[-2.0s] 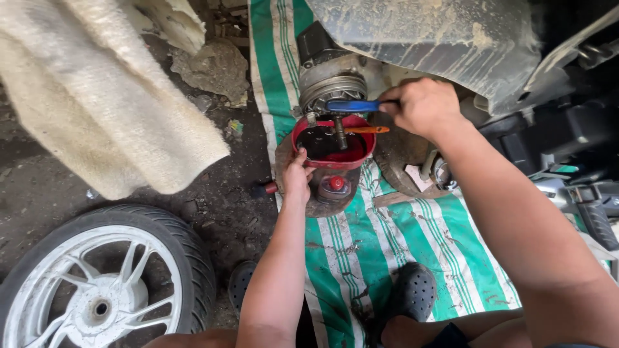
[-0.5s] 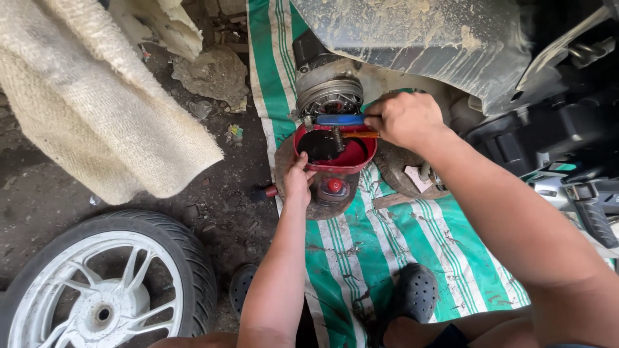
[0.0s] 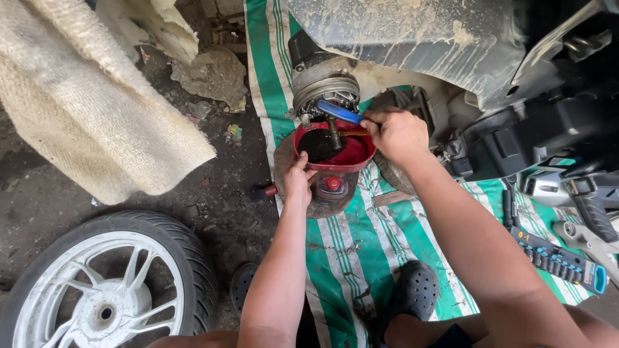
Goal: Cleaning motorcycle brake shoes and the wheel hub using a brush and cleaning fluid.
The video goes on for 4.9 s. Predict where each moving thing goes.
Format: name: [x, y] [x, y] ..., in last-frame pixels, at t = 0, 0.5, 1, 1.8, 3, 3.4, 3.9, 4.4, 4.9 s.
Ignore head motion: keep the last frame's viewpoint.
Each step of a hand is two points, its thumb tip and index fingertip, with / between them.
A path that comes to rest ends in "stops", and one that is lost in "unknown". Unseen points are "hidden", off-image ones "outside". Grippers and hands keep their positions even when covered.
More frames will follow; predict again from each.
blue scrub brush: [346, 115] [345, 119] [349, 129] [373, 150] [336, 155] stops
red plastic tub: [334, 146] [330, 145] [332, 144] [334, 147] [308, 142] [309, 145] [316, 149] [318, 148] [325, 150]
clear bottle with red cap: [332, 189] [332, 189] [332, 189] [332, 189] [373, 176] [405, 115] [407, 117] [411, 118] [409, 123]
left hand: [304, 151]/[298, 150] [303, 150]/[296, 149] [304, 151]/[298, 148] [304, 151]/[293, 152] [281, 157]/[273, 155] [282, 160]/[274, 158] [288, 163]/[278, 160] [294, 159]/[279, 153] [301, 164]/[286, 154]
right hand: [366, 125]/[364, 120] [363, 137]/[363, 130] [371, 144]/[368, 137] [395, 162]/[395, 156] [375, 174]/[388, 168] [396, 118]/[418, 115] [405, 118]/[425, 116] [393, 129]/[397, 131] [349, 171]/[356, 152]

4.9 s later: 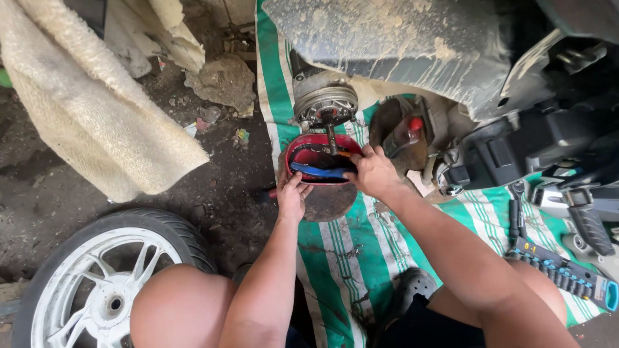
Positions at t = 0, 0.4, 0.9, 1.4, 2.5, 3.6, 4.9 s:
blue scrub brush: [325, 172] [325, 172] [325, 172] [335, 169] [356, 132] [344, 144] [353, 139]
left hand: [301, 172]/[288, 162] [306, 173]/[294, 166] [305, 165]/[294, 159] [302, 163]/[292, 157] stops
right hand: [346, 180]/[354, 162] [368, 170]/[374, 164] [369, 164]/[369, 160] [364, 179]/[366, 160] [377, 147]/[373, 136] [360, 153]/[359, 148] [371, 151]/[372, 147]

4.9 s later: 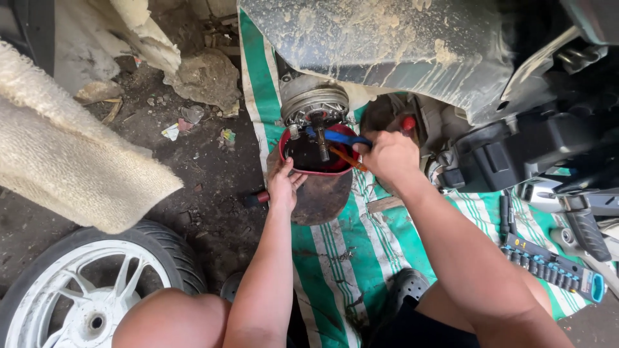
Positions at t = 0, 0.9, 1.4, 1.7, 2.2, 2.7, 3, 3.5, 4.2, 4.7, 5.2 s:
blue scrub brush: [343, 138] [349, 125] [346, 131] [353, 128] [349, 137] [348, 130] [339, 138] [326, 177] [315, 120] [313, 168] [325, 166]
right hand: [363, 147]/[364, 143] [372, 135]/[370, 128] [370, 141]/[369, 139] [375, 139]/[376, 138] [360, 148]/[357, 137] [367, 137]/[362, 126] [357, 148]/[353, 137] [352, 193]/[348, 175] [340, 122]/[333, 111] [337, 180]/[336, 167] [351, 159]/[369, 161]

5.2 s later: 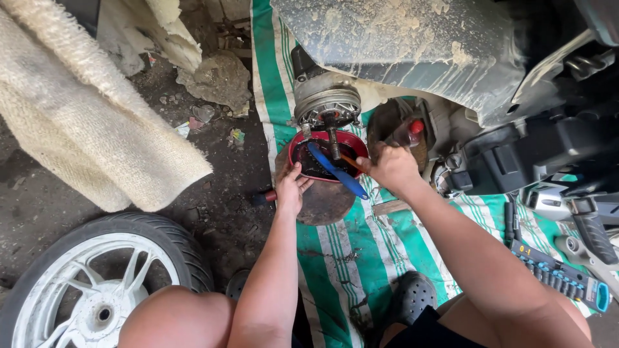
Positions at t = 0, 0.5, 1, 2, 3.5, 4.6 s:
orange-handled paintbrush: [351, 161] [360, 149] [360, 137] [353, 148] [350, 145] [354, 140]
right hand: [359, 162]/[376, 165] [379, 159]/[373, 150] [374, 146]/[367, 140] [360, 163]/[355, 152] [353, 152]/[345, 143] [359, 151]/[350, 138]

